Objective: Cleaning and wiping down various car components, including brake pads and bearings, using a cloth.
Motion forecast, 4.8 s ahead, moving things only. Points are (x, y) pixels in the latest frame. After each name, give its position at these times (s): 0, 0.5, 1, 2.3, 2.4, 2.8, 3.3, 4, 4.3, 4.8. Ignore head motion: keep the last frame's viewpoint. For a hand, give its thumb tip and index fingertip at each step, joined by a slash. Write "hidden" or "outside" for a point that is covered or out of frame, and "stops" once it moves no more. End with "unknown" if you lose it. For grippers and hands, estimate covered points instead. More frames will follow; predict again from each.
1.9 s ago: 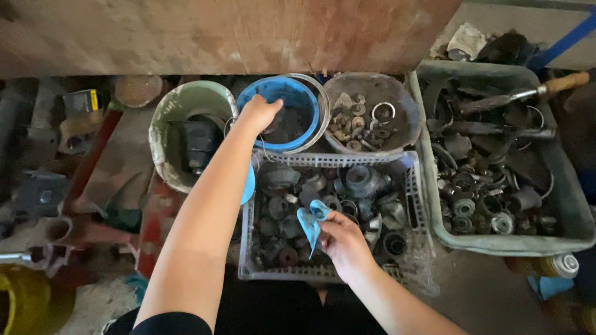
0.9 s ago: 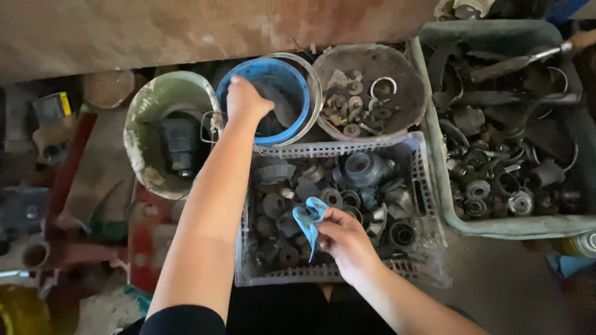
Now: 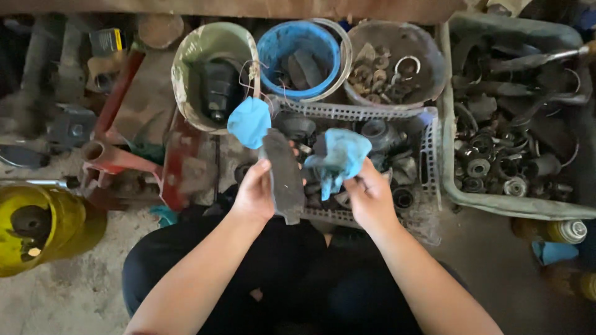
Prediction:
dark grey brake pad: (284, 176) (293, 190) (302, 194) (290, 179) (295, 186) (298, 188) (289, 182) (293, 189) (292, 189) (291, 181)
stained light blue cloth: (339, 159) (315, 196) (346, 165) (308, 195) (312, 184) (314, 187) (326, 186) (310, 193) (308, 194) (321, 181)
left hand: (264, 160)/(286, 143) (281, 179)/(297, 158) (287, 178)/(307, 165) (279, 170)/(290, 154) (281, 172)/(297, 158) (283, 175)/(298, 157) (271, 166)/(292, 153) (281, 176)/(298, 159) (280, 174)/(297, 159) (278, 169)/(287, 150)
right hand: (343, 177)/(341, 160) (326, 218)/(312, 207) (359, 172)/(354, 159) (327, 211)/(316, 205) (333, 204)/(322, 193) (335, 205)/(322, 199) (336, 194)/(333, 188) (326, 207)/(315, 208) (319, 214)/(311, 212) (337, 181)/(329, 175)

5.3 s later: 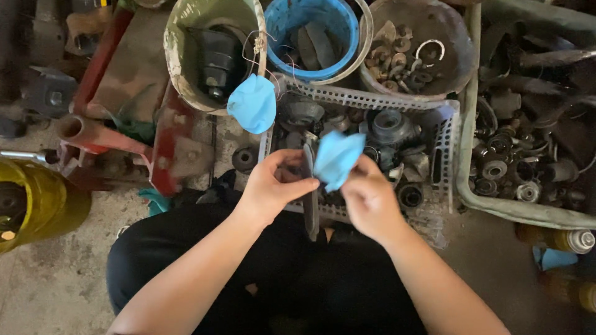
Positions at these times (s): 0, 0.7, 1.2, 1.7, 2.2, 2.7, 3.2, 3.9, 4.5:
dark grey brake pad: (310, 190) (317, 206) (321, 204) (306, 183) (316, 194) (318, 200) (295, 185) stops
stained light blue cloth: (338, 158) (318, 163) (327, 155) (329, 166) (318, 158) (317, 162) (334, 167) (326, 166) (314, 198)
left hand: (312, 180)/(306, 154) (320, 189)/(317, 171) (322, 189)/(323, 178) (300, 163)/(298, 154) (308, 171)/(315, 169) (294, 161)/(321, 172) (292, 162)/(306, 162) (281, 172)/(307, 158) (293, 163)/(300, 149)
right hand: (342, 188)/(339, 190) (347, 180)/(326, 169) (342, 172)/(334, 161) (345, 170)/(337, 159) (332, 180)/(322, 172) (343, 186)/(324, 177) (344, 174)/(339, 165) (335, 190)/(328, 188) (316, 197)/(311, 195)

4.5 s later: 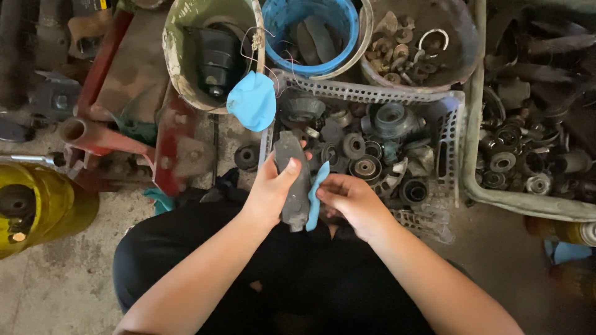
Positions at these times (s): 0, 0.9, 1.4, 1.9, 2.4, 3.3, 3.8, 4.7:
dark grey brake pad: (293, 182) (334, 219) (332, 209) (323, 197) (319, 197) (325, 195) (314, 186) (307, 166)
stained light blue cloth: (318, 195) (306, 202) (303, 203) (289, 203) (313, 165) (321, 161) (315, 170) (302, 181)
left hand: (294, 160)/(302, 145) (297, 165)/(323, 161) (299, 185)/(325, 146) (311, 182)/(311, 172) (305, 172)/(305, 163) (307, 164)/(305, 165) (297, 156)/(294, 156) (293, 153)/(287, 154)
right hand: (319, 193)/(314, 192) (329, 207)/(315, 202) (334, 214)/(317, 200) (334, 197)/(320, 182) (343, 189)/(313, 166) (351, 182)/(318, 159) (330, 192)/(332, 166) (315, 202)/(309, 193)

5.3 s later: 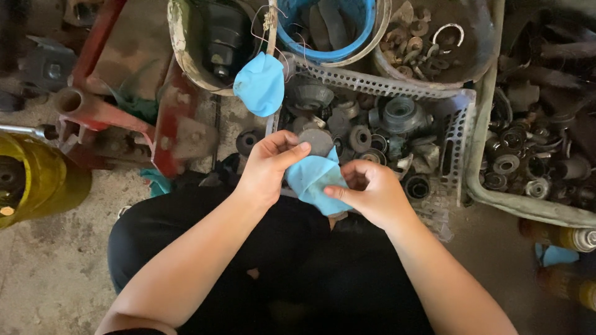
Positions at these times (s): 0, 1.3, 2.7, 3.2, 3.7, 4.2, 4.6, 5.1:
stained light blue cloth: (318, 181) (332, 161) (320, 160) (323, 168) (330, 170) (327, 161) (327, 176) (333, 172)
left hand: (304, 146)/(297, 146) (327, 157)/(328, 157) (309, 136)/(317, 137) (327, 156)/(319, 145) (324, 166)/(320, 146) (314, 144)/(314, 142) (332, 160)/(326, 149) (325, 166)/(322, 148)
right hand: (329, 191)/(339, 181) (338, 172)/(339, 172) (331, 180)/(338, 183) (326, 188)/(338, 188) (336, 194)/(335, 171) (344, 175)/(338, 163) (323, 199)/(326, 179) (337, 195)/(336, 169)

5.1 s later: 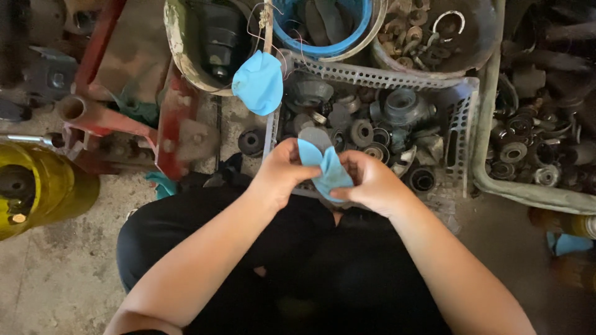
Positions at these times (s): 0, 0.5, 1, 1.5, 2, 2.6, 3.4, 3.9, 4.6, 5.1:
stained light blue cloth: (326, 170) (321, 161) (321, 169) (319, 163) (322, 168) (327, 167) (325, 170) (317, 159) (320, 160) (320, 174)
left hand: (318, 165)/(315, 147) (308, 143)/(311, 143) (323, 161)/(318, 152) (305, 149)/(306, 144) (326, 158)/(326, 156) (322, 166)/(322, 148) (322, 165)/(319, 145) (306, 143)/(313, 143) (308, 146)/(315, 148) (327, 176)/(321, 154)
right hand: (331, 194)/(330, 168) (338, 174)/(335, 159) (323, 187)/(325, 174) (329, 189)/(329, 174) (316, 189)/(319, 176) (330, 191)/(330, 167) (323, 193)/(326, 172) (334, 174)/(330, 166) (335, 169)/(332, 169) (316, 200)/(321, 173)

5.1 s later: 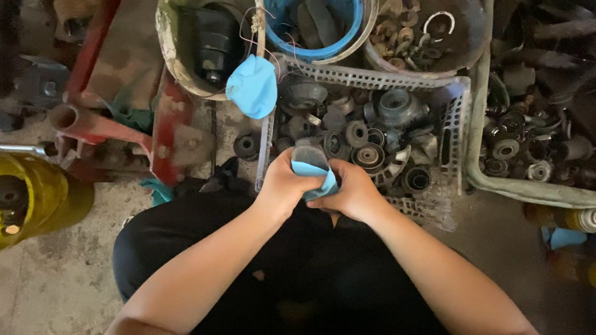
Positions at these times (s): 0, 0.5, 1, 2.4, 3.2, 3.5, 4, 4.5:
stained light blue cloth: (316, 179) (315, 164) (314, 159) (316, 167) stops
left hand: (323, 180)/(316, 158) (297, 148)/(306, 146) (309, 142)/(311, 140) (319, 158)/(316, 149) (302, 143)/(302, 143) (308, 151)/(311, 149) (311, 153)/(313, 150) (301, 147)/(303, 143)
right hand: (312, 204)/(317, 177) (327, 183)/(329, 165) (317, 178)/(322, 170) (313, 189)/(317, 173) (323, 187)/(334, 188) (333, 178)/(336, 177) (322, 185)/(327, 179) (331, 190)/(327, 171)

